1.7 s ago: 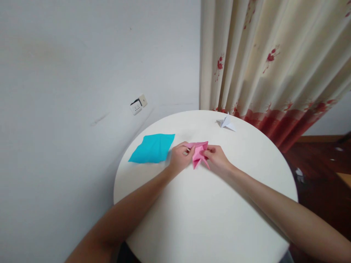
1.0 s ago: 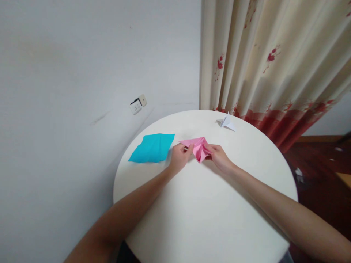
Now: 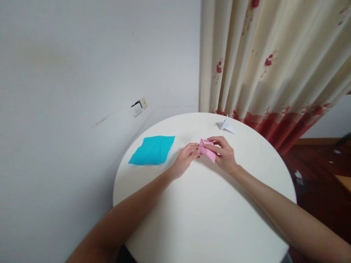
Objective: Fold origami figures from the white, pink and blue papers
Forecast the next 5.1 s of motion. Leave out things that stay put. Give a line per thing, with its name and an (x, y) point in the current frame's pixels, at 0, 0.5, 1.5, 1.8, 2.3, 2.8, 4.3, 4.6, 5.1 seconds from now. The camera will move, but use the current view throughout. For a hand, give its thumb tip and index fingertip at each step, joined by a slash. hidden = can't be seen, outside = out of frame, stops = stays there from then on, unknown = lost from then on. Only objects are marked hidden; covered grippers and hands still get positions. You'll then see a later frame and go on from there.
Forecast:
pink origami paper: (207, 150) (204, 151) (205, 151) (204, 149) (205, 146) (202, 149) (198, 154) (197, 153) (199, 147)
left hand: (200, 150)/(201, 147) (197, 149)/(198, 152) (198, 154)/(200, 155) (197, 152)/(199, 153) (200, 151)/(197, 141) (194, 147)/(194, 139) (196, 148)/(195, 150) (197, 154)/(196, 153) (192, 153)/(193, 152)
right hand: (209, 151)/(204, 147) (209, 153)/(200, 150) (201, 157)/(204, 151) (201, 154)/(205, 148) (205, 149)/(205, 146) (203, 155)/(204, 150) (203, 156)/(204, 160) (203, 155)/(202, 157) (206, 153)/(201, 154)

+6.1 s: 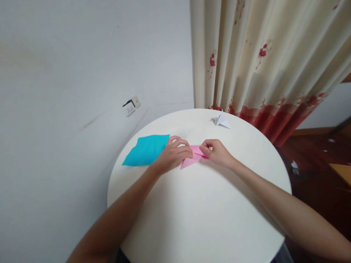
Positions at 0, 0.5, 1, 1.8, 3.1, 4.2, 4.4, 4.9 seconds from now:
pink origami paper: (195, 154) (197, 157) (198, 149) (196, 139) (184, 142) (186, 138) stops
left hand: (188, 153)/(192, 159) (190, 150)/(189, 151) (191, 147)/(191, 145) (194, 150)/(193, 144) (183, 143)/(180, 141) unknown
right hand: (201, 148)/(203, 153) (198, 152)/(205, 157) (204, 143)/(204, 147) (209, 138)/(208, 140) (192, 153)/(195, 158) (202, 138)/(195, 143) (203, 139)/(202, 142) (200, 140)/(200, 142)

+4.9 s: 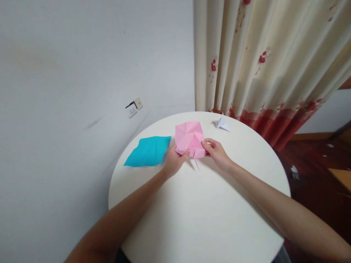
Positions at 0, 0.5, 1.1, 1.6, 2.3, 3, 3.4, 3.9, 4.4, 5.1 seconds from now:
pink origami paper: (190, 140) (193, 139) (188, 139) (188, 144) (192, 138) (194, 141) (194, 142) (200, 141) (197, 140) (196, 136)
left hand: (190, 151)/(187, 144) (194, 149)/(193, 140) (193, 151)/(189, 143) (189, 150)/(188, 145) (186, 144)/(184, 146) (183, 143)/(180, 146) (180, 139)/(186, 136) (182, 140)/(189, 139) (188, 147)/(187, 147) (183, 144)/(177, 140)
right hand: (202, 142)/(201, 144) (201, 146)/(203, 145) (199, 147)/(203, 145) (195, 157)/(199, 162) (197, 146)/(195, 155) (207, 139)/(208, 144) (206, 141)/(208, 144) (206, 141)/(209, 145) (208, 140)/(210, 144) (218, 131)/(211, 136)

